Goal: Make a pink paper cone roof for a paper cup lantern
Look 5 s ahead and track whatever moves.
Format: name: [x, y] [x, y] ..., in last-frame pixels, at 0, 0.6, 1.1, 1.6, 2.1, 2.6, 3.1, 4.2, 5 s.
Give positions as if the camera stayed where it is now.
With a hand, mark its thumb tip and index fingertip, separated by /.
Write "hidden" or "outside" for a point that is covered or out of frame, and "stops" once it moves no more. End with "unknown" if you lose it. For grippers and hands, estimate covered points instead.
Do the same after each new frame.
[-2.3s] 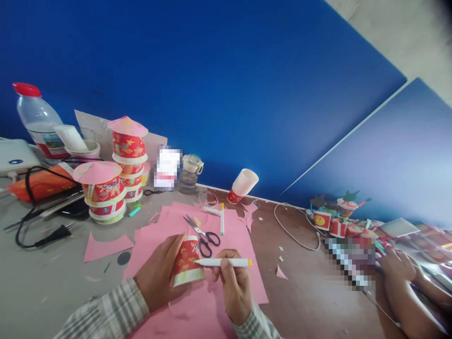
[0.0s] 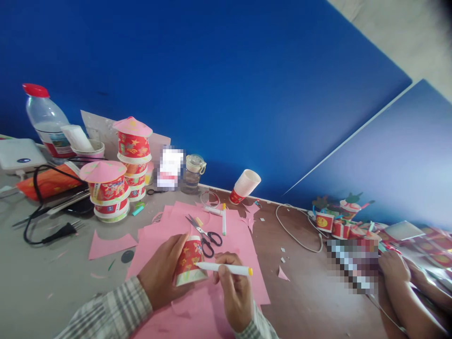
right hand: [223, 265]/[214, 268] [227, 257]/[217, 257] [226, 259]/[217, 258] [227, 259]/[219, 258] [229, 258]/[219, 258] [230, 258]/[220, 258] [231, 259]/[220, 257] [227, 258]/[217, 258] [226, 257]/[217, 258]

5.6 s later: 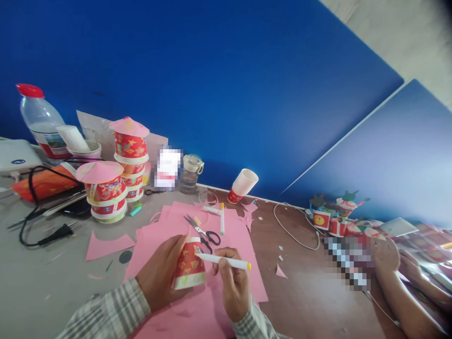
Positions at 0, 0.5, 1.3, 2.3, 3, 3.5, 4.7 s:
red patterned paper cup: [190, 263] [190, 263] [190, 263] [188, 263] [188, 259] [186, 256] [188, 253]
white marker with yellow end: [224, 261] [224, 262] [224, 259] [228, 257] [208, 274] [211, 262] [224, 254]
left hand: [194, 286]/[189, 235] [194, 287]/[190, 235] [194, 287]/[189, 235] [193, 286]/[188, 234] [194, 284]/[187, 231] [194, 281]/[180, 225] [195, 276]/[181, 225]
right hand: [225, 257]/[215, 258] [224, 257]/[215, 257] [224, 255]/[215, 255] [230, 255]/[220, 255] [202, 280]/[196, 267] [207, 267]/[203, 256] [217, 255]/[215, 242]

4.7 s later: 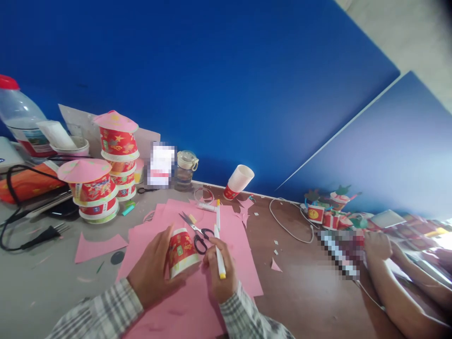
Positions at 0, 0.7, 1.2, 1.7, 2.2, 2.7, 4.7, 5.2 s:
white marker with yellow end: [219, 252] [220, 230] [210, 239] [206, 237] [198, 233] [193, 226] [195, 230] [195, 230]
white marker with green end: [218, 216] [218, 216] [218, 216] [218, 216] [218, 216] [218, 216] [236, 237] [205, 271]
right hand: [213, 254]/[210, 241] [218, 229]/[212, 223] [208, 239]/[202, 235] [205, 236]/[197, 232] [195, 237]/[192, 227] [193, 240]/[190, 227] [231, 244]/[225, 230] [210, 275]/[195, 261]

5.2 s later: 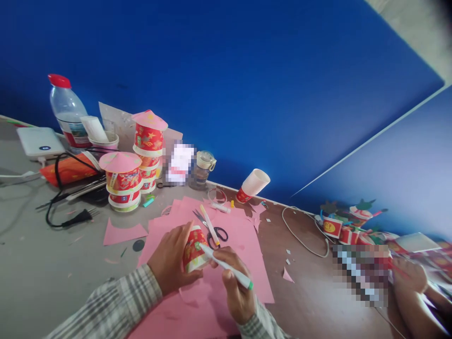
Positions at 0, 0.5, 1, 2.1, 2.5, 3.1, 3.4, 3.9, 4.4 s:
white marker with green end: [226, 266] [230, 269] [233, 272] [233, 270] [233, 271] [233, 272] [233, 267] [232, 272] [231, 274]

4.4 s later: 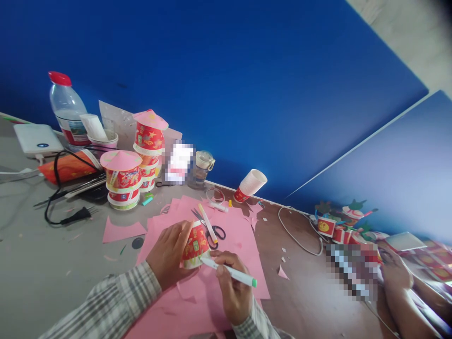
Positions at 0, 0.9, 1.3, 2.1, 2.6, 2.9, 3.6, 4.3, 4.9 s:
white marker with green end: [229, 270] [231, 269] [231, 268] [235, 259] [231, 259] stops
right hand: [221, 265]/[214, 262] [222, 264]/[216, 262] [222, 263]/[217, 262] [228, 255]/[221, 251] [224, 255]/[218, 251] stops

